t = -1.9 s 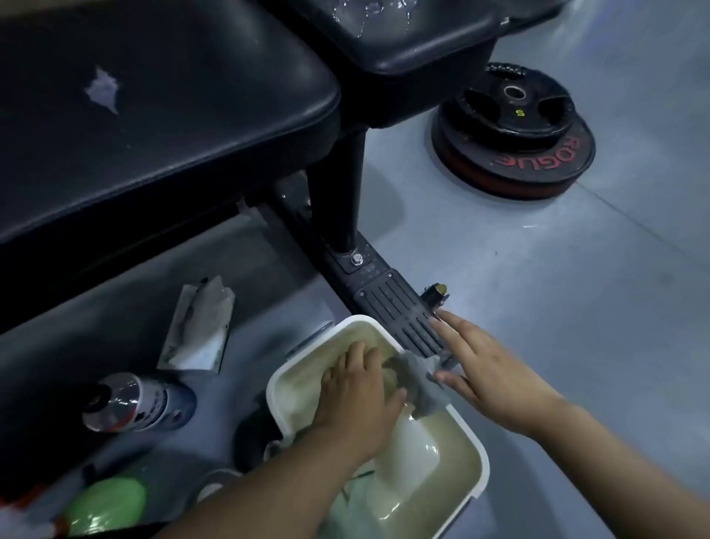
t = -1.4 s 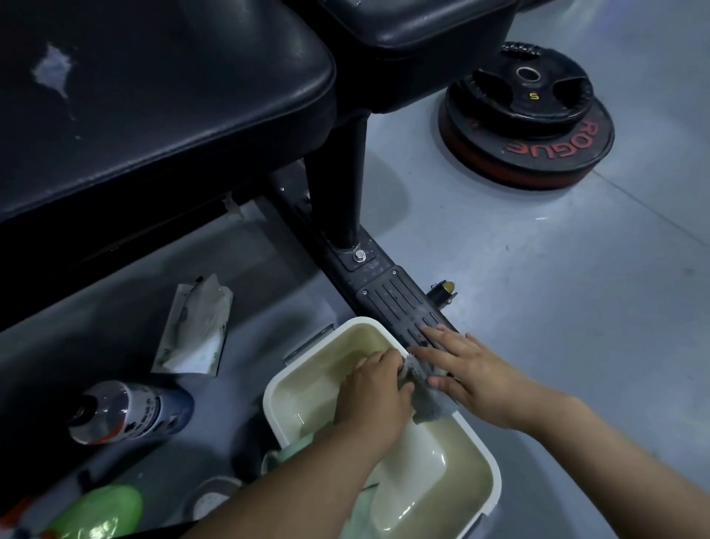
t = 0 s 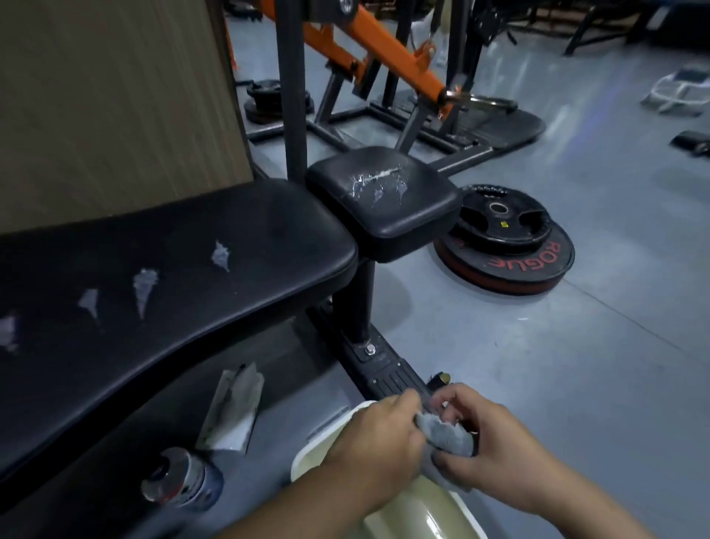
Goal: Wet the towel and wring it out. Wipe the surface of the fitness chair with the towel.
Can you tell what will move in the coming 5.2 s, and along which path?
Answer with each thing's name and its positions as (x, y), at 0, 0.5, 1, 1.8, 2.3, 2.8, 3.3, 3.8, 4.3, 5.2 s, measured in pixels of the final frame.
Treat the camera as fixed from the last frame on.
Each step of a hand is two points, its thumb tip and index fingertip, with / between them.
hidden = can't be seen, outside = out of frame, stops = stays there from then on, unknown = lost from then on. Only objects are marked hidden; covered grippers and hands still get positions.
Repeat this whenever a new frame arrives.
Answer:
small gray towel: (445, 443) (285, 448) (67, 299) (288, 213) (284, 207) (353, 161) (353, 203) (355, 175) (337, 180) (360, 181)
left hand: (410, 418)/(410, 417) (250, 343)/(241, 345) (115, 204)/(43, 183) (272, 220)/(252, 192) (290, 253)/(234, 195) (323, 239)/(283, 184) (330, 245)/(279, 191) stops
right hand: (445, 456)/(434, 423) (344, 414)/(371, 387) (218, 292)/(59, 273) (318, 213)/(322, 218) (295, 220)/(286, 201) (371, 120)/(359, 113) (392, 224)/(363, 184) (367, 206)/(350, 194) (346, 198)/(341, 173) (370, 192)/(364, 168)

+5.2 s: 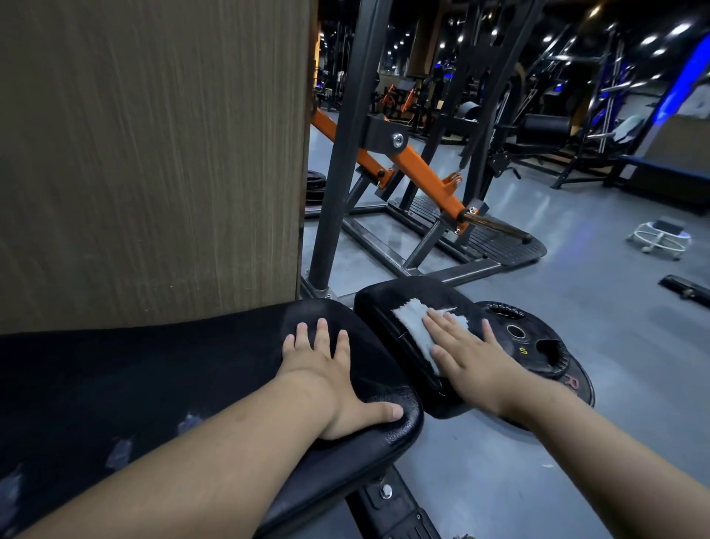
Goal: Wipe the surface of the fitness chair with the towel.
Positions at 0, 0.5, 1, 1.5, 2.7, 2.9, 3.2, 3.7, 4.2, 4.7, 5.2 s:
small gray towel: (426, 329) (402, 294) (436, 324) (436, 294) (474, 344) (455, 350) (399, 330) (354, 303) (396, 281) (454, 298) (500, 348)
right hand: (434, 341)/(425, 311) (402, 298)/(403, 277) (443, 336)/(435, 305) (444, 299)/(442, 280) (482, 364)/(473, 326) (463, 374)/(456, 332) (404, 353)/(403, 314) (360, 299)/(356, 290) (400, 273)/(403, 280) (457, 299)/(463, 308) (497, 363)/(516, 336)

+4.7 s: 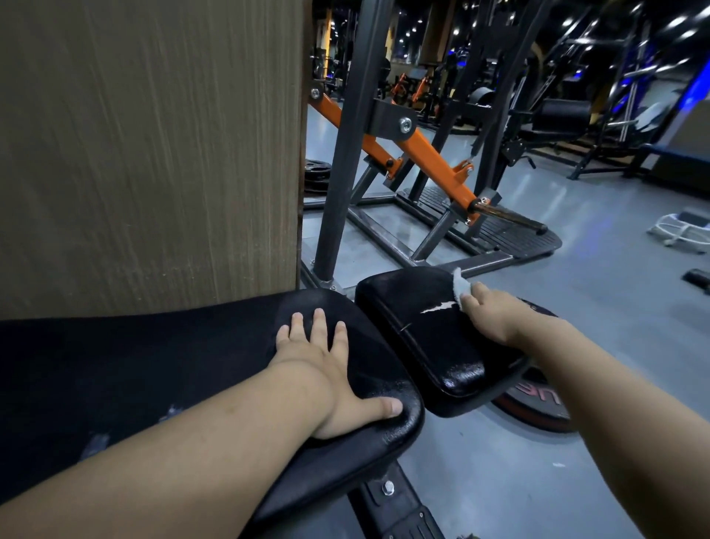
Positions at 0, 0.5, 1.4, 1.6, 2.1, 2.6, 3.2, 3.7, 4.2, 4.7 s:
small gray towel: (461, 290) (510, 343) (393, 320) (376, 287) (400, 321) (481, 326) (402, 315) (451, 323) (405, 353) (324, 363)
left hand: (399, 404)/(340, 318) (401, 404)/(340, 320) (401, 403)/(341, 319) (399, 404)/(340, 320) (398, 403)/(339, 319) (401, 404)/(342, 318) (400, 403)/(341, 319) (400, 403)/(341, 318) (383, 378)/(334, 303) (289, 428)/(248, 330)
right hand: (465, 291)/(471, 300) (506, 360)/(528, 331) (402, 345)/(392, 305) (372, 306)/(370, 272) (405, 342)/(410, 299) (481, 322)/(482, 292) (391, 284)/(397, 261) (449, 325)/(447, 293) (407, 320)/(402, 354) (334, 387)/(329, 339)

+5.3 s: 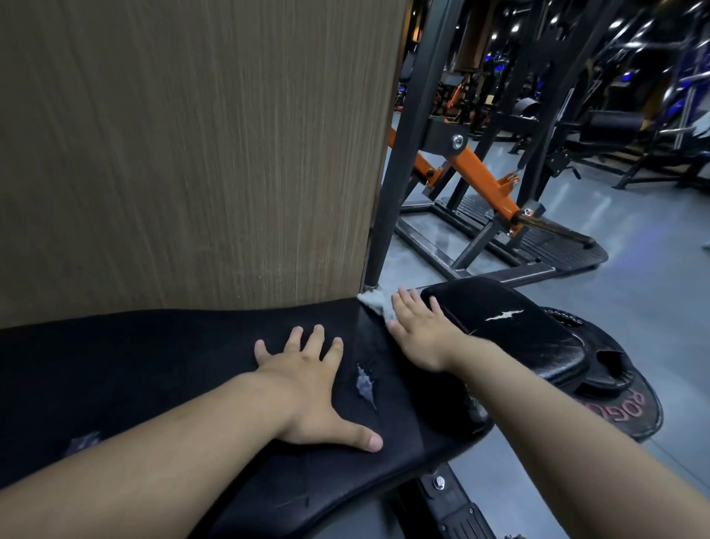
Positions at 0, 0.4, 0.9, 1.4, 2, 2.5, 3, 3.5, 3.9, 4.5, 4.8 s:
small gray towel: (383, 307) (375, 312) (387, 399) (350, 338) (344, 405) (285, 384) (298, 335) (272, 419) (217, 428) (246, 341) (228, 367)
left hand: (380, 443)/(338, 334) (380, 443)/(341, 336) (374, 446)/(323, 331) (335, 464)/(289, 334) (294, 465)/(253, 333) (241, 517)/(210, 356) (241, 513)/(211, 355) (221, 470)/(214, 372) (150, 518)/(146, 374) outside/(153, 389) outside/(149, 383)
right hand: (392, 316)/(397, 290) (384, 326)/(374, 299) (403, 436)/(383, 377) (340, 318)/(343, 289) (342, 438)/(344, 366) (271, 393)/(289, 341) (293, 333)/(300, 298) (258, 466)/(289, 426) (189, 471)/(229, 385) (234, 327)/(246, 297) (217, 379)/(228, 333)

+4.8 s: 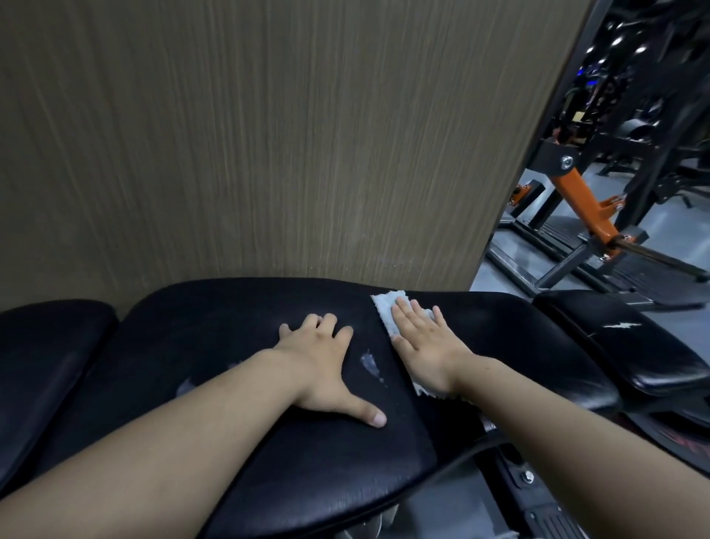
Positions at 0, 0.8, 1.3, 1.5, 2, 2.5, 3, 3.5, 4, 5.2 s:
small gray towel: (399, 326) (389, 385) (368, 318) (371, 328) (354, 419) (335, 346) (337, 317) (295, 428) (247, 387) (219, 441)
left hand: (384, 421)/(350, 326) (348, 411)/(320, 306) (311, 424)/(290, 314) (310, 424)/(289, 315) (304, 424)/(277, 318) (258, 431)/(241, 318) (259, 427)/(240, 317) (199, 444)/(187, 329) (190, 461)/(186, 330) (103, 486)/(108, 348)
right hand: (396, 332)/(396, 301) (384, 409)/(367, 343) (355, 304)/(356, 275) (357, 321)/(354, 287) (346, 457)/(331, 373) (313, 338)/(313, 297) (321, 304)/(322, 276) (282, 471)/(279, 381) (214, 388)/(232, 329) (190, 486)/(203, 390)

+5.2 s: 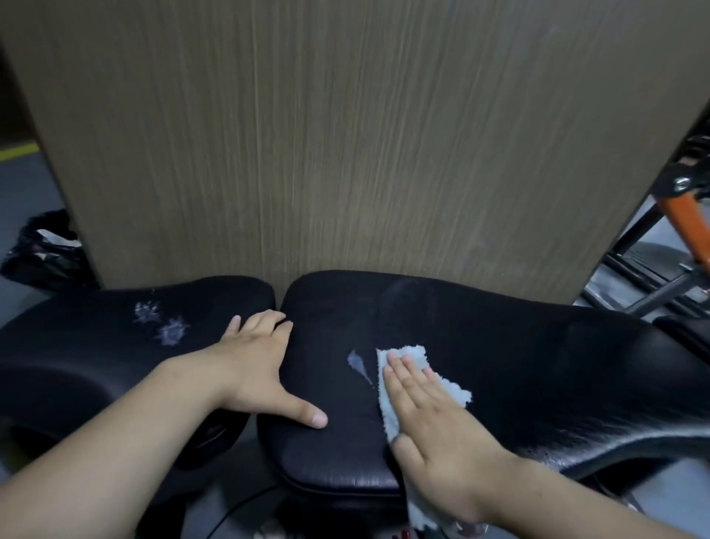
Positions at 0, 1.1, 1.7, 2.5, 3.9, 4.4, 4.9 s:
small gray towel: (410, 400) (433, 311) (314, 306) (303, 401) (319, 327) (331, 303) (414, 306)
left hand: (326, 420)/(291, 316) (302, 433)/(279, 321) (299, 421)/(279, 317) (239, 339)/(245, 337) (294, 337)/(285, 317) (336, 317)/(318, 300) (431, 328)/(401, 297)
right hand: (400, 431)/(383, 358) (418, 293)/(426, 272) (291, 285)/(305, 263) (277, 434)/(282, 364) (292, 312)/(287, 279) (309, 276)/(315, 280) (401, 278)/(399, 279)

